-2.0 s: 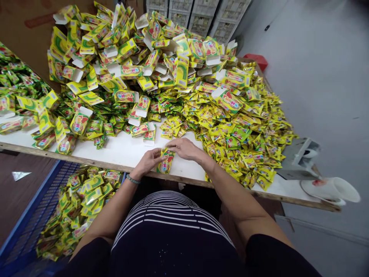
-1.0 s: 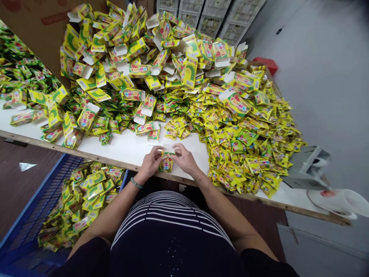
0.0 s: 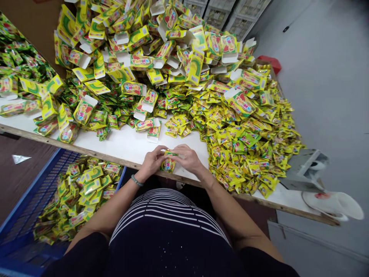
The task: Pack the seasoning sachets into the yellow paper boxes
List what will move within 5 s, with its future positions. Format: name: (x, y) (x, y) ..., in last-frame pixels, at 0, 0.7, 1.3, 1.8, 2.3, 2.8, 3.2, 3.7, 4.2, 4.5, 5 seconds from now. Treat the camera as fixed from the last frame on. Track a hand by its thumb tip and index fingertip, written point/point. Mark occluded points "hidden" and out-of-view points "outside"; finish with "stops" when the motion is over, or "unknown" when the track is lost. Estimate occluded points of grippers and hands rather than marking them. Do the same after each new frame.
yellow paper box: (145, 125) (145, 125) (151, 123) (151, 129) (153, 130) (156, 148) (161, 152) (156, 152) (158, 154) (162, 156) (164, 158)
yellow seasoning sachet: hidden hidden (177, 148) (177, 148) (177, 148) (177, 148) (177, 148) (177, 148) (181, 152) (185, 151) (168, 146)
green seasoning sachet: hidden hidden hidden hidden (182, 135) (178, 134) (173, 140) (165, 142) (167, 143) (170, 148) hidden
left hand: (169, 156)/(168, 150) (115, 142)/(111, 139) (149, 131)/(143, 121) (152, 131)/(145, 123) (157, 133)/(146, 128) (158, 146)/(153, 144) (163, 146)/(160, 147) (162, 150)/(159, 145) (164, 151)/(161, 142) (168, 152)/(164, 144) (170, 156)/(170, 146)
right hand: (171, 155)/(168, 152) (201, 140)/(199, 133) (180, 133)/(177, 134) (181, 115)/(178, 116) (186, 130)/(184, 133) (176, 134)/(179, 135) (173, 141)/(177, 144) (168, 141)/(170, 144) (179, 153)/(182, 149) (183, 150)/(185, 149) (169, 145)/(168, 142)

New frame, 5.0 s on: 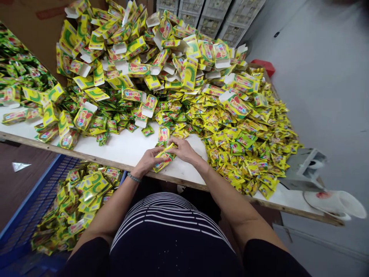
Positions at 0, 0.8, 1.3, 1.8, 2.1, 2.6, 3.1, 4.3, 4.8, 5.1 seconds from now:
yellow paper box: (163, 162) (160, 160) (160, 161) (158, 154) (158, 159) (158, 159) (158, 161) hidden hidden hidden
left hand: (169, 160)/(168, 150) (165, 156)/(164, 149) (165, 158)/(164, 150) (157, 148)/(153, 140) (160, 151)/(157, 144) (161, 153)/(155, 146) (161, 153)/(158, 147) (166, 152)/(166, 150) (173, 146)/(170, 144) (169, 143)/(166, 142)
right hand: (167, 149)/(167, 146) (170, 147)/(171, 139) (168, 152)/(167, 141) (167, 146)/(167, 144) (164, 150)/(162, 146) (161, 150)/(161, 146) (165, 153)/(161, 150) (169, 149)/(166, 149) (177, 138)/(177, 141) (176, 139)/(181, 136)

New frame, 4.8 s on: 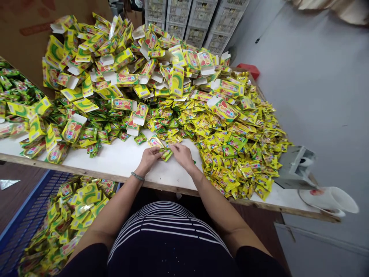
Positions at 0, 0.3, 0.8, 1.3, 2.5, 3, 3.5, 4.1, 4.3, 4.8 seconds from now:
yellow paper box: (156, 142) (156, 142) (156, 142) (156, 142) (166, 158) (164, 158) (160, 171) (157, 172) stops
bunch of green and yellow sachets: (165, 154) (163, 153) (166, 155) (167, 158) (180, 150) (175, 143) (166, 156) (159, 161) (161, 162) hidden
left hand: (166, 153)/(164, 151) (162, 150)/(159, 149) (164, 154)/(160, 157) (168, 157)/(164, 158) (169, 153)/(168, 156) (170, 158)/(168, 153) (171, 165)/(167, 156) (166, 169)/(162, 165) (165, 169)/(162, 166) (159, 168)/(155, 156)
right hand: (170, 144)/(170, 148) (170, 145)/(175, 142) (169, 150)/(176, 145) (167, 155)/(171, 150) (178, 149)/(181, 151) (171, 144)/(175, 143) (168, 157)/(171, 161) (162, 159)/(161, 160) (162, 161)/(160, 161) (159, 164)/(159, 166)

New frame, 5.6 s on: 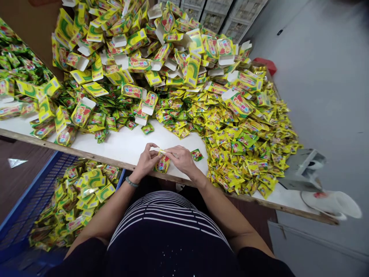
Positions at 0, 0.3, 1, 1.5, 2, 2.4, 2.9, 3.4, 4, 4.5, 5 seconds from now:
green seasoning sachet: (196, 155) (196, 155) (196, 155) (190, 153) (180, 141) (181, 145) hidden hidden hidden hidden hidden
bunch of yellow and green sachets: hidden hidden hidden hidden hidden hidden (179, 139) (183, 148) (177, 145) (180, 142) (181, 141)
left hand: (164, 156)/(156, 149) (165, 157)/(159, 150) (164, 157)/(159, 146) (111, 154)/(108, 153) (182, 143)/(176, 143) (181, 147)/(177, 144) (173, 142)/(171, 139) (171, 145)/(169, 140) (176, 144)/(174, 140) (176, 137)/(171, 130) (147, 119)/(146, 106)
right hand: (165, 153)/(162, 154) (166, 150)/(165, 152) (159, 154)/(157, 152) (187, 153)/(186, 147) (181, 135)/(179, 136) (177, 142)/(179, 144) (181, 139)/(184, 133) (185, 147)/(189, 145) (179, 144)/(180, 143) (179, 141)/(180, 140) (179, 141)/(179, 139)

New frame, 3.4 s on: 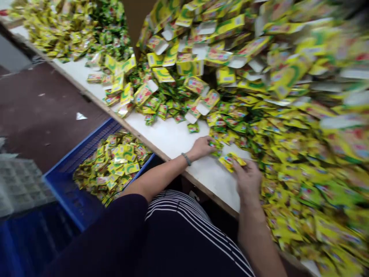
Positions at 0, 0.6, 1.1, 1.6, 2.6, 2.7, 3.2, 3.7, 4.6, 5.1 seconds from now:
yellow paper box: (209, 102) (209, 102) (209, 102) (213, 101) (220, 163) (218, 167) (216, 173) stops
bunch of yellow and green sachets: (229, 159) (225, 154) (229, 152) (230, 152) (237, 153) (235, 159) (226, 161) (226, 163) hidden hidden
left hand: (216, 150)/(215, 144) (225, 152)/(223, 147) (229, 145)/(223, 135) (201, 114)/(206, 100) (232, 163)/(226, 154) (232, 166)/(225, 158) (226, 174)/(221, 165) (228, 175)/(221, 163) (215, 167)/(208, 153) (219, 169)/(213, 160)
right hand: (233, 160)/(237, 159) (228, 154)/(227, 153) (229, 150)/(228, 149) (230, 150)/(229, 148) (239, 152)/(237, 149) (235, 156)/(232, 153) (225, 161)/(222, 157) (229, 164)/(224, 158) (231, 167)/(230, 161) (228, 166)/(225, 159)

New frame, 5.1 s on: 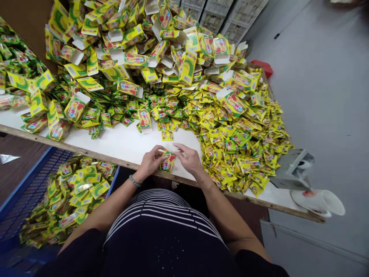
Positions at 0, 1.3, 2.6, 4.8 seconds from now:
right hand: (175, 152)/(172, 147) (171, 150)/(170, 152) (169, 155)/(165, 154) (176, 132)/(176, 131)

